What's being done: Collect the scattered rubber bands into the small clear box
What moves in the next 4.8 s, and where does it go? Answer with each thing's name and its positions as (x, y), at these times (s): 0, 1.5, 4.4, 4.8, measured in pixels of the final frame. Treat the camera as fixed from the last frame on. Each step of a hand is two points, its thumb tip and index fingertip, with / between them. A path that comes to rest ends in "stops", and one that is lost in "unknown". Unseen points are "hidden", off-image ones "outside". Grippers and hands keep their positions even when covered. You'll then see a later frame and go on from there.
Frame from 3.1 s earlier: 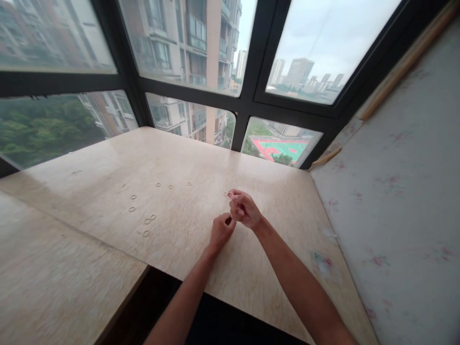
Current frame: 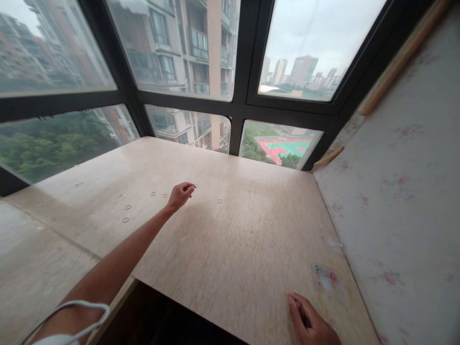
yellow rubber band: (153, 194) (153, 194) (217, 210) (257, 232)
left hand: (194, 187)/(196, 188) (260, 239)/(266, 239) unknown
right hand: (291, 301)/(289, 297) (298, 299)/(291, 297) (217, 208)/(217, 210) (258, 235)/(258, 235)

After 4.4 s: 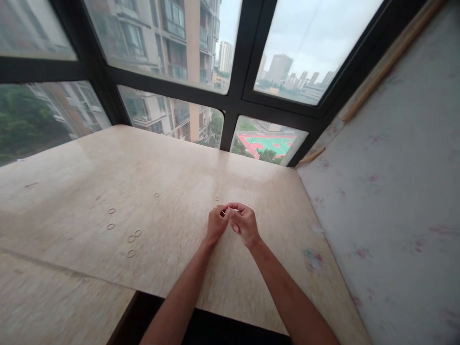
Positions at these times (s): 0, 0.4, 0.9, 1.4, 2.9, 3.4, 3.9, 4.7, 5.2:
yellow rubber band: (226, 210) (267, 229) (328, 258) hidden hidden hidden hidden hidden hidden
yellow rubber band: (111, 211) (111, 211) (111, 211) (111, 211) (109, 211) (124, 206) (185, 220) (294, 240) (319, 253)
right hand: (227, 208)/(224, 209) (267, 231)/(265, 230) (324, 260)/(318, 259) (326, 268)/(321, 263) unknown

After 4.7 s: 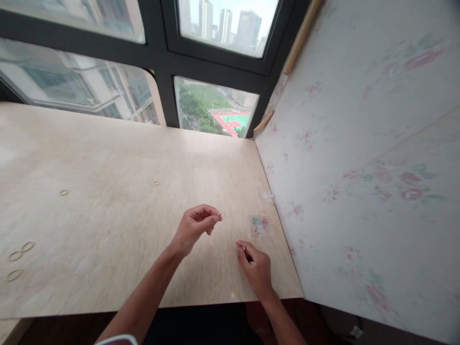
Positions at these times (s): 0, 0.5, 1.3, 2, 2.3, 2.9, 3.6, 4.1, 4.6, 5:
yellow rubber band: (221, 216) (261, 220) hidden hidden hidden hidden hidden hidden hidden hidden
yellow rubber band: outside outside outside outside outside outside (56, 213) (146, 202) (206, 210) (253, 225)
left hand: (219, 217)/(218, 218) (256, 223)/(255, 223) (208, 214)/(210, 214) (153, 214)/(158, 213) (152, 214)/(157, 211) (156, 212)/(162, 208) (153, 216)/(159, 213) (148, 209)/(154, 208) (152, 208)/(155, 206) (154, 208)/(154, 205)
right hand: (241, 248)/(235, 243) (242, 251)/(234, 246) (242, 250)/(236, 247) (155, 232)/(155, 227) (29, 224)/(31, 220) outside (37, 219)/(50, 216) (141, 200)/(147, 204) (206, 209)/(208, 212) (256, 225)/(256, 226)

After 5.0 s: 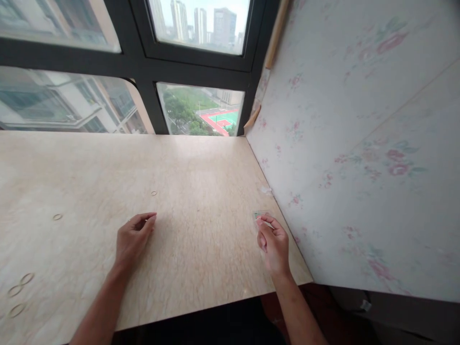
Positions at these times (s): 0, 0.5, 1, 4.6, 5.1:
yellow rubber band: (17, 310) (17, 310) (17, 310) (80, 273) (73, 268)
left hand: (156, 218)/(155, 216) (156, 217)/(155, 215) (154, 219)/(156, 218) (71, 275)/(74, 280) (72, 266)/(73, 273)
right hand: (259, 220)/(259, 221) (269, 226)/(269, 223) (257, 239)/(256, 234) unknown

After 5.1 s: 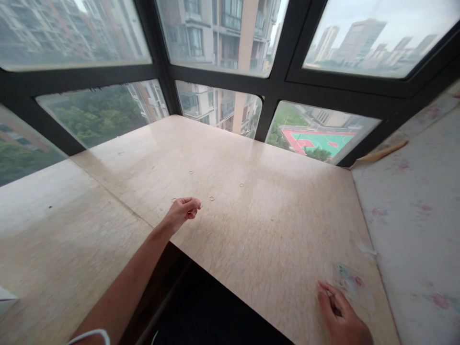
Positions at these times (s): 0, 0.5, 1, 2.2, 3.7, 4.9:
yellow rubber band: (199, 205) (256, 214) (362, 269) hidden hidden hidden
yellow rubber band: (241, 185) (241, 185) (241, 185) (241, 185) (253, 194) (384, 296)
left hand: (201, 204)/(199, 208) (255, 212)/(250, 208) (361, 272)/(359, 269) (267, 234)/(268, 236) (265, 234)/(263, 236) (270, 229)/(266, 231)
right hand: (321, 291)/(320, 286) (326, 289)/(319, 284) (333, 290)/(322, 282) (318, 279)/(312, 269) (253, 199)/(255, 198) (387, 295)/(382, 301)

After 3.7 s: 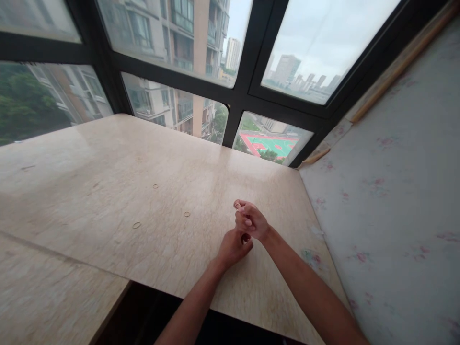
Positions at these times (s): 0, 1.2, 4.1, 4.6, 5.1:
yellow rubber band: (236, 205) (339, 268) hidden hidden hidden
yellow rubber band: (155, 187) (155, 187) (203, 191) (304, 242) (327, 263)
left hand: (248, 241)/(247, 244) (253, 236)/(249, 239) (204, 190)/(204, 193) (301, 238)/(302, 240) (330, 262)/(327, 266)
right hand: (238, 211)/(239, 210) (342, 267)/(338, 272) unknown

